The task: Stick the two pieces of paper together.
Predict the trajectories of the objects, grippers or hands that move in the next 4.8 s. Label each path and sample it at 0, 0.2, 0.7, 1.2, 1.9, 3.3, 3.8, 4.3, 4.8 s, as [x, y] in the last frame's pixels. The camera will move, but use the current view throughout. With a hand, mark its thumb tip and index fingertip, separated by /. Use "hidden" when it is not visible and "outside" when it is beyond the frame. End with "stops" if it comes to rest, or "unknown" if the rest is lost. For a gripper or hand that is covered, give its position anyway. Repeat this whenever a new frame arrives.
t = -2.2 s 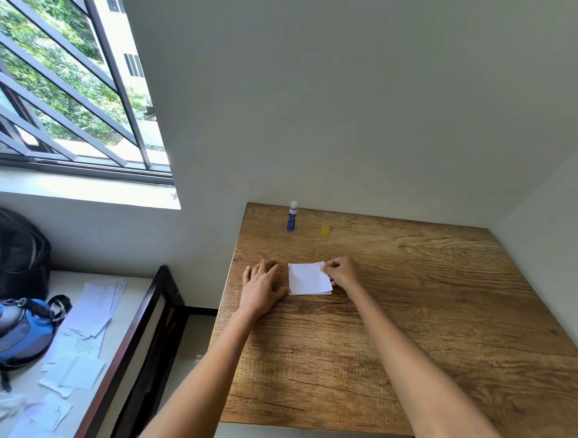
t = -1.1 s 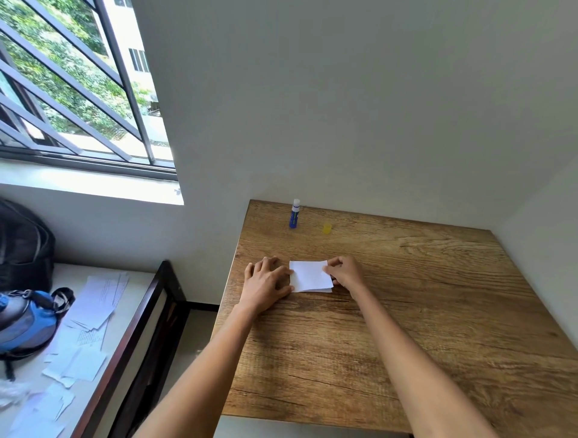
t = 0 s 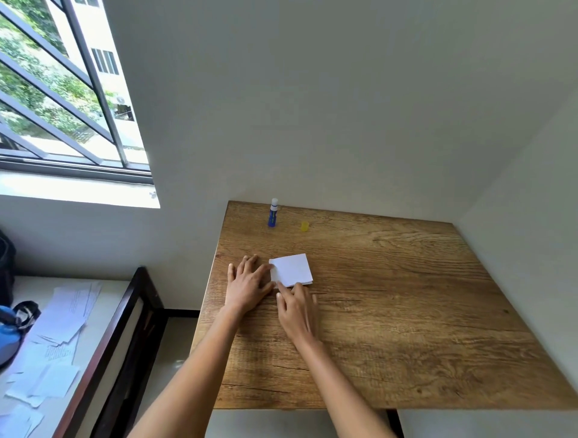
white paper squares: [292, 269] [290, 272] [288, 269] [283, 271] [287, 271] [290, 271] [291, 272] [298, 264] [305, 235]
left hand: [274, 280]/[269, 262] [273, 281]/[268, 263] [273, 281]/[269, 261] [274, 281]/[269, 260] [274, 281]/[268, 260] [275, 281]/[268, 261] [277, 271]/[259, 247] [286, 262]/[283, 262] [289, 238]/[288, 245]
right hand: [280, 293]/[279, 281] [287, 295]/[288, 280] [296, 280]/[299, 264] [283, 267]/[285, 256] [285, 269]/[313, 252] [304, 279]/[317, 275] [297, 276]/[306, 279] [304, 263]/[314, 263] [295, 247]/[297, 247]

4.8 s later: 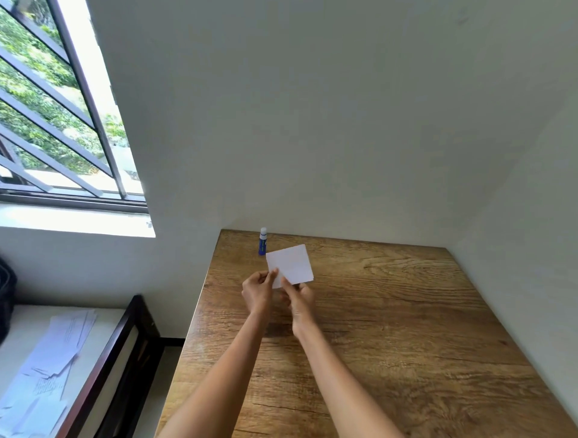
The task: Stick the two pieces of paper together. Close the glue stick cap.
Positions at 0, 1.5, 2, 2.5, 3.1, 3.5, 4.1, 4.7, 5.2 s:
white paper squares: [290, 265] [316, 261] [329, 251] [344, 257] [354, 264] stops
blue and white glue stick: [263, 242] [263, 242] [263, 242] [263, 242] [263, 242] [263, 242] [263, 241] [294, 215] [302, 213]
left hand: [275, 268]/[275, 274] [298, 245]/[302, 260] [315, 249]/[314, 261] [331, 249]/[323, 250] [342, 263]/[338, 255] [323, 257]/[323, 256] [265, 248]/[259, 241] [296, 221]/[297, 219] [307, 218]/[308, 216]
right hand: [280, 277]/[283, 277] [325, 242]/[322, 256] [330, 251]/[332, 252] [353, 265]/[355, 262] [364, 268]/[369, 266] [340, 257]/[340, 253] [271, 251]/[271, 242] [293, 231]/[289, 232] [297, 233]/[296, 234]

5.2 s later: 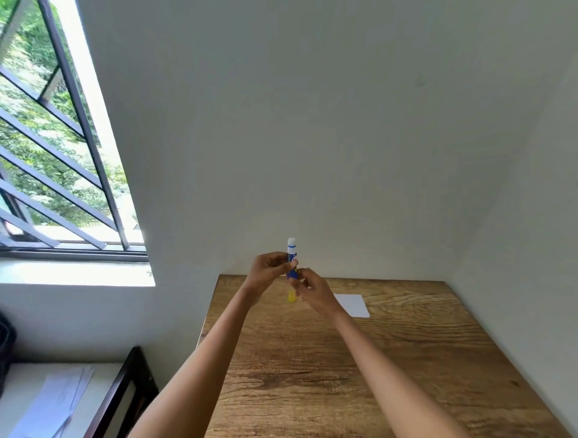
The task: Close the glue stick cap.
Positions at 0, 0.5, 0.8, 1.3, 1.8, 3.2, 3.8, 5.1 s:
blue and white glue stick: [293, 258] [297, 251] [296, 250] [298, 249] [305, 248] [315, 242] [308, 234] [302, 243]
left hand: [297, 263]/[299, 260] [301, 254]/[303, 251] [300, 252]/[302, 249] [302, 251]/[302, 247] [309, 248]/[310, 246] [317, 242]/[317, 244] [309, 236]/[311, 235] [303, 243]/[306, 239]
right hand: [289, 278]/[289, 278] [290, 267]/[299, 270] [292, 266]/[291, 266] [292, 264]/[299, 265] [296, 260]/[307, 264] [302, 255]/[318, 259] [302, 248]/[303, 253] [294, 255]/[295, 253]

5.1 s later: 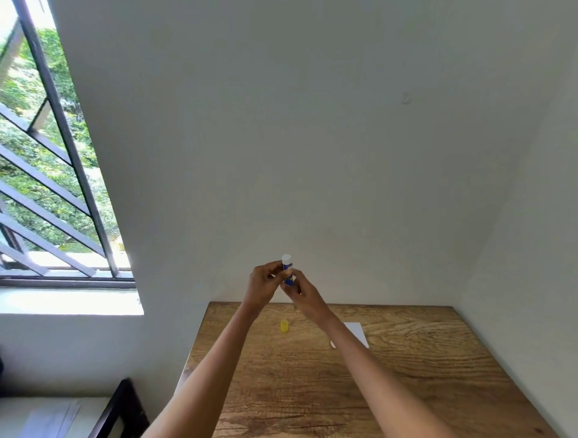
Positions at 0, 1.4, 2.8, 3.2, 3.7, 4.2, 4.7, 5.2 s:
blue and white glue stick: [288, 269] [283, 282] [294, 289] [289, 292] [282, 295] [278, 295] [265, 311] [275, 316]
yellow glue stick cap: [284, 325] [284, 325] [284, 325] [284, 325] [284, 325] [283, 324] [282, 323] [282, 296]
left hand: [290, 269]/[293, 266] [284, 282]/[286, 279] [295, 293]/[298, 281] [290, 298]/[291, 286] [281, 300]/[283, 288] [278, 302]/[281, 290] [268, 315]/[265, 308] [277, 320]/[277, 313]
right hand: [281, 283]/[282, 280] [276, 295]/[283, 296] [285, 299]/[297, 300] [284, 304]/[288, 300] [277, 303]/[282, 298] [274, 310]/[279, 309] [277, 325]/[285, 315] [278, 300]/[278, 293]

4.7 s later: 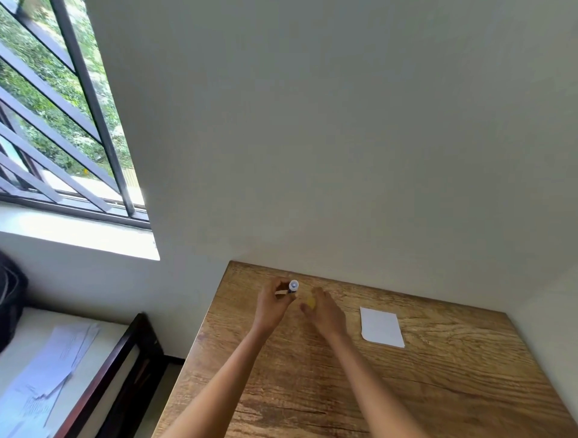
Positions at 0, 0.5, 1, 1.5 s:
blue and white glue stick: [293, 288] [303, 294] [304, 300] [319, 303]
yellow glue stick cap: [310, 303] [317, 277] [311, 285] [322, 293]
left hand: [296, 293]/[294, 284] [305, 299]/[306, 292] [309, 298]/[310, 291] [317, 305]/[319, 294]
right hand: [303, 303]/[312, 292] [311, 280]/[312, 270] [305, 288]/[311, 282] [315, 303]/[318, 291]

